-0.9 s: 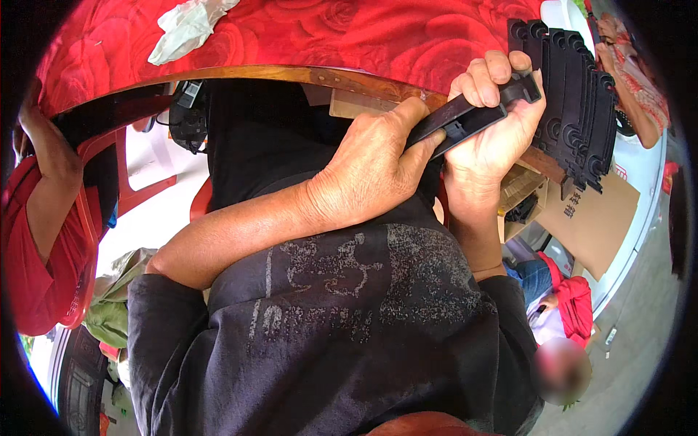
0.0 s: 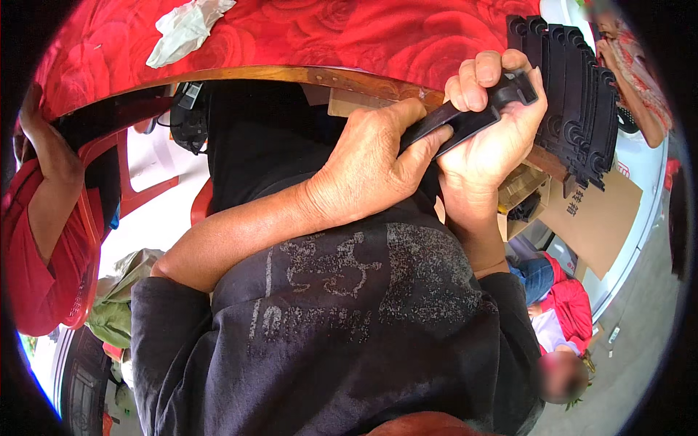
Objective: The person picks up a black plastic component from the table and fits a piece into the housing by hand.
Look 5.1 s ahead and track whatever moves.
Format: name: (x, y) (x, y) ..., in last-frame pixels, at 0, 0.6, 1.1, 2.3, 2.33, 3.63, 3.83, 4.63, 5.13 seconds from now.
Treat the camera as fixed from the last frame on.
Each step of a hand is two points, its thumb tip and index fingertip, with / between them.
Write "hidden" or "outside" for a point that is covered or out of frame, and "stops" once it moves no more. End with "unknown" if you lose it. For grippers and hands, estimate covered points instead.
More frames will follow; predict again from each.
left hand: (435, 134)/(419, 136) (438, 140)/(418, 145) (439, 132)/(423, 143) (433, 144)/(420, 137) (433, 145)/(420, 137) (426, 139)/(419, 141) (425, 141)/(416, 139) (433, 148)/(427, 136) (430, 153)/(427, 133)

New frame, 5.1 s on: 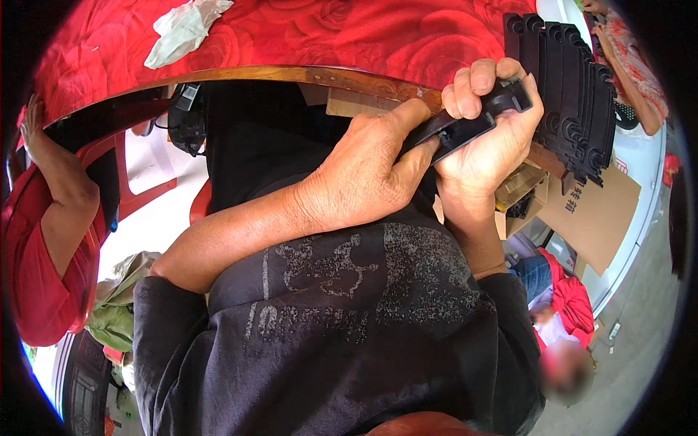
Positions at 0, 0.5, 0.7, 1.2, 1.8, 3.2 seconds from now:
long black plastic housing: (458, 125) (453, 121) (455, 120) (451, 108) (447, 104) (539, 96)
left hand: (430, 152)/(427, 132) (420, 151)/(413, 135) (422, 151)/(415, 134) (408, 151)/(459, 88) (406, 144)/(447, 108) (512, 114)/(511, 80)
right hand: (532, 80)/(506, 75) (527, 70)/(507, 68) (528, 68)/(510, 67) (513, 45)/(488, 39) (504, 39)/(472, 35) (470, 60)/(416, 33)

